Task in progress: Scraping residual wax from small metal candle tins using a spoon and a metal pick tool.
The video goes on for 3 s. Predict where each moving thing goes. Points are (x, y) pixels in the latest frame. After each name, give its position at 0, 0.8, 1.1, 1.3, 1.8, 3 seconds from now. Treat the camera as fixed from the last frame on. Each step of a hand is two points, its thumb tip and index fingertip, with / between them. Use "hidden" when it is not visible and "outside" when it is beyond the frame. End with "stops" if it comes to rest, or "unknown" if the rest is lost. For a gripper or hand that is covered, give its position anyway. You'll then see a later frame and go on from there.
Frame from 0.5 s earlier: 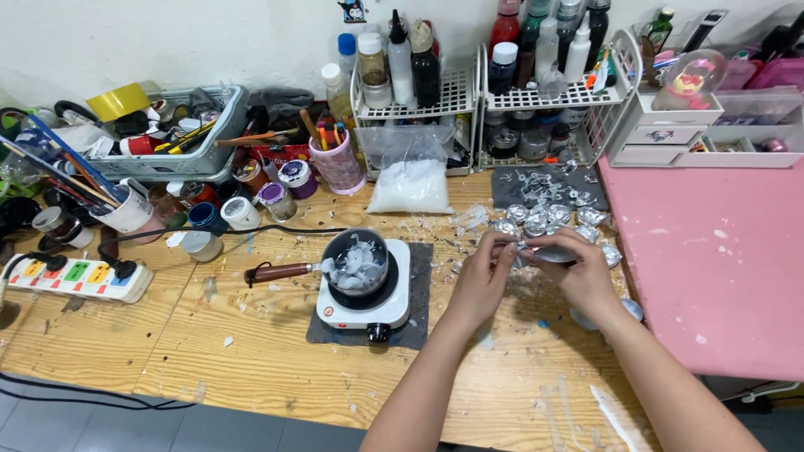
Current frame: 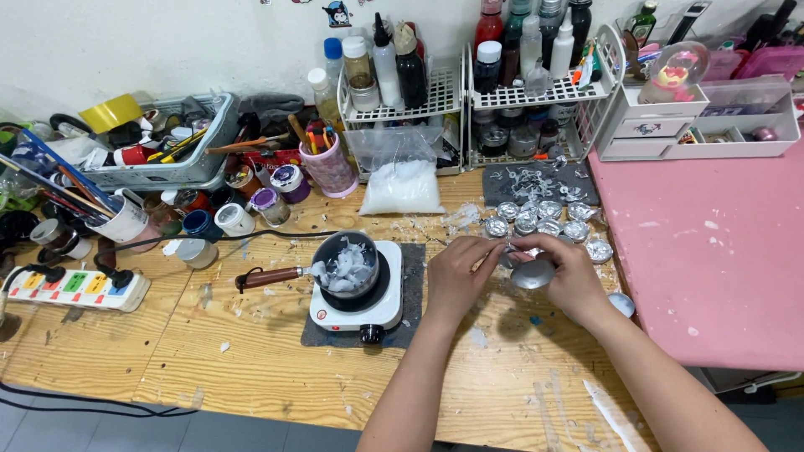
metal spoon: (529, 266) (538, 273) (532, 277) (534, 271) (548, 251) (560, 276)
small metal candle tin with wax residue: (507, 256) (509, 249) (512, 253) (510, 252) (497, 249) (478, 268)
left hand: (500, 249)/(501, 244) (501, 248)/(499, 242) (503, 251)/(503, 244) (503, 251)/(505, 242) (481, 238)/(511, 234) (467, 245)/(486, 271)
right hand: (519, 265)/(513, 243) (526, 257)/(521, 239) (523, 258)/(518, 240) (525, 256)/(521, 240) (536, 248)/(528, 237) (529, 272)/(517, 266)

